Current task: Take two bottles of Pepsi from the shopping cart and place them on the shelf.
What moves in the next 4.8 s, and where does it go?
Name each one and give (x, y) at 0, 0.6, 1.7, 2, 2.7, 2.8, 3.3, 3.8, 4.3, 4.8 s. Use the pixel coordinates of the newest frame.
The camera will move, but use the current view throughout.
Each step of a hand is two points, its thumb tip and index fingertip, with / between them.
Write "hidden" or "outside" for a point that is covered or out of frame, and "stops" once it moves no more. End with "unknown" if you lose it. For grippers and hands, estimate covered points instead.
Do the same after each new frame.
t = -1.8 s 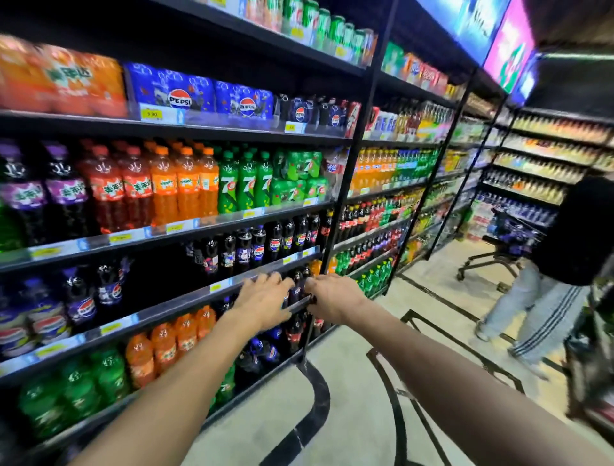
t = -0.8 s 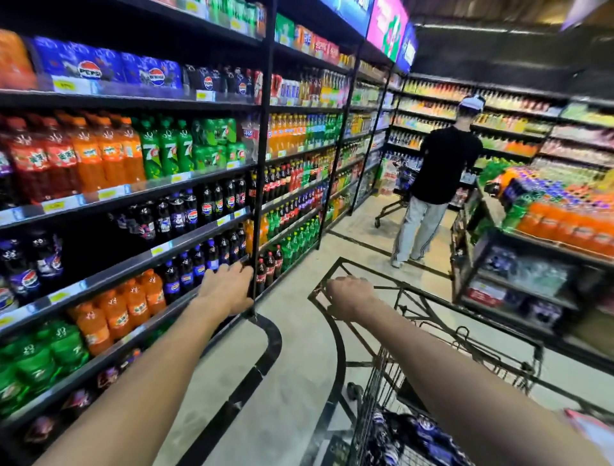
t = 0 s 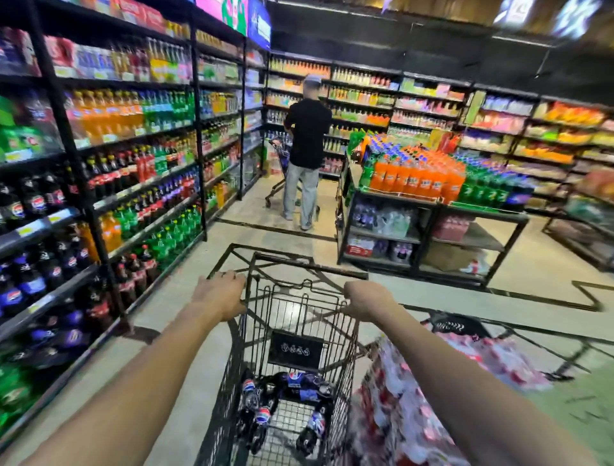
Pepsi bottle with black cap: (249, 392) (249, 392) (249, 386) (247, 390) (254, 342) (246, 332) (167, 315) outside outside outside
Pepsi bottle with black cap and dark blue label: (296, 380) (296, 380) (291, 377) (291, 380) (309, 366) (302, 348) (253, 301) (121, 323) outside outside
left hand: (248, 309)/(241, 285) (284, 319)/(282, 298) (260, 391)/(245, 378) (257, 390)/(247, 390) (267, 348)/(257, 347) (260, 338)/(248, 338) (188, 316)/(165, 307) (18, 369)/outside outside outside
right hand: (344, 306)/(348, 296) (361, 323)/(365, 315) (298, 386)/(293, 368) (303, 389)/(293, 370) (306, 379)/(314, 366) (300, 361)/(309, 343) (247, 314)/(256, 292) (117, 341)/(125, 308) outside outside

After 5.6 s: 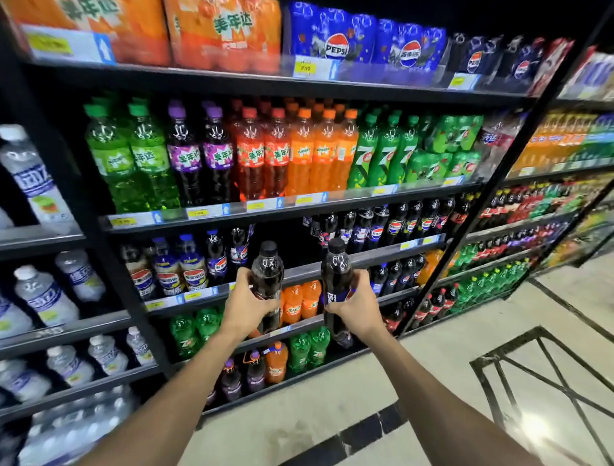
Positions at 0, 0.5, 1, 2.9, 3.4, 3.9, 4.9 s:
Pepsi bottle with black cap: (267, 286) (294, 280) (286, 256) (266, 212) (266, 211) hidden hidden
Pepsi bottle with black cap and dark blue label: (337, 290) (339, 280) (314, 254) (285, 210) (285, 209) hidden hidden
left hand: (279, 304)/(258, 282) (303, 296)/(289, 278) (297, 253)/(286, 257) (274, 212)/(259, 204) (274, 211)/(258, 201) (288, 242)/(282, 236) (273, 307)/(269, 279)
right hand: (328, 309)/(346, 283) (330, 298)/(342, 276) (310, 264)/(310, 255) (279, 213)/(290, 203) (278, 213)/(291, 201) (285, 232)/(289, 231) (328, 303)/(324, 280)

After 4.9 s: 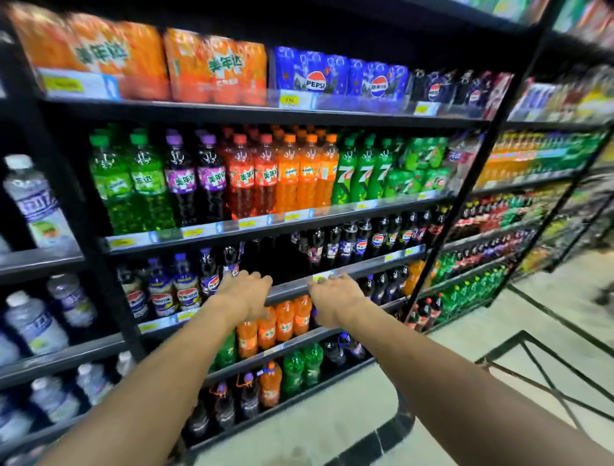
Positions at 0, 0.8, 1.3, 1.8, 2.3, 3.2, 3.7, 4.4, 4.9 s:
left hand: (269, 314)/(264, 289) (269, 456)/(263, 406) outside outside outside outside outside outside outside
right hand: (320, 307)/(316, 287) (397, 458)/(388, 410) outside unknown

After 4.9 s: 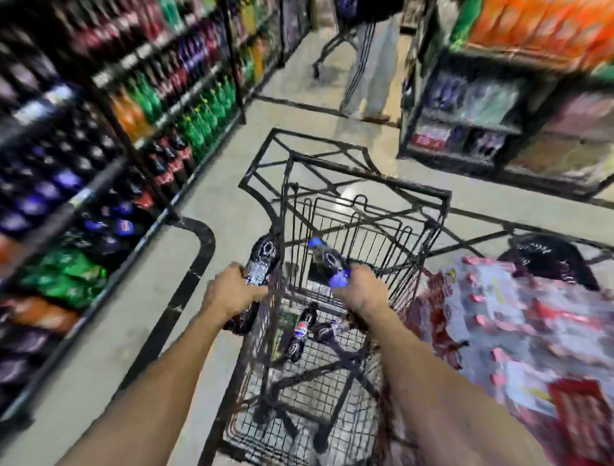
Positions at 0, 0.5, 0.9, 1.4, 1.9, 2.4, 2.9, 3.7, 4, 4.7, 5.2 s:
Pepsi bottle with black label: (254, 279) (88, 291) outside outside outside outside outside outside outside outside outside
Pepsi bottle with blue cap: (340, 279) (221, 257) outside outside outside outside outside outside outside outside outside
left hand: (269, 287)/(243, 273) (93, 307)/(70, 298) outside outside outside outside outside outside outside outside outside
right hand: (329, 291)/(347, 275) (213, 274)/(231, 252) outside/(1, 289) outside outside outside outside outside outside outside outside

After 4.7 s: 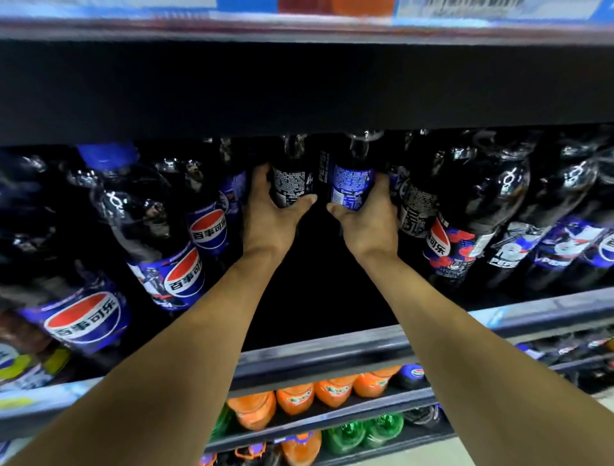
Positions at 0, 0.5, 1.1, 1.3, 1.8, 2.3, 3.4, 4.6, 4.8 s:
Pepsi bottle with black label: (292, 183) (296, 189) (294, 212) stops
Pepsi bottle with blue cap: (352, 183) (351, 189) (353, 209) stops
left hand: (313, 196)/(279, 164) (316, 198)/(279, 171) (316, 358)/(323, 294) outside/(346, 416) unknown
right hand: (331, 204)/(362, 178) (334, 216)/(365, 191) (460, 384)/(447, 334) outside/(581, 428) unknown

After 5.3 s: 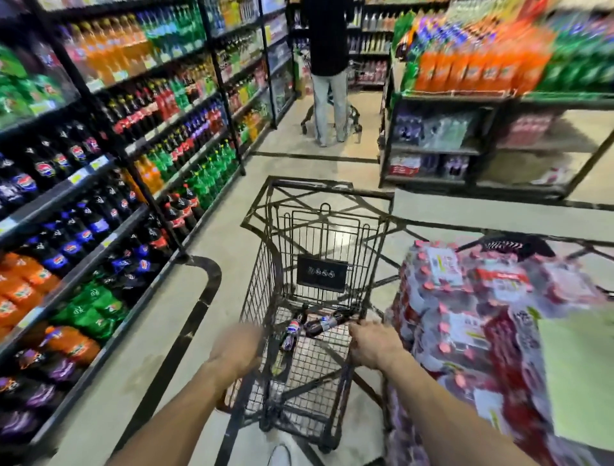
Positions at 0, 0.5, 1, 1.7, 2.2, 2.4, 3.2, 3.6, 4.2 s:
Pepsi bottle with black cap: (291, 335) (291, 335) (291, 335) (295, 328) (283, 317) (277, 299) (112, 345) outside outside
Pepsi bottle with black cap and patterned label: (326, 324) (326, 324) (326, 324) (325, 324) (323, 317) (312, 309) (193, 326) (89, 330) (11, 289)
left hand: (261, 356)/(262, 329) (264, 319)/(267, 297) (271, 321)/(280, 304) (300, 335)/(289, 320) (288, 322)/(276, 308) (284, 308)/(271, 291) (134, 346)/(106, 335) (17, 372)/outside outside
right hand: (347, 344)/(348, 321) (330, 316)/(340, 309) (324, 318)/(328, 315) (324, 313)/(333, 329) (317, 309)/(339, 316) (306, 302)/(328, 299) (178, 332)/(201, 301) (71, 339)/(98, 306) outside/(19, 276)

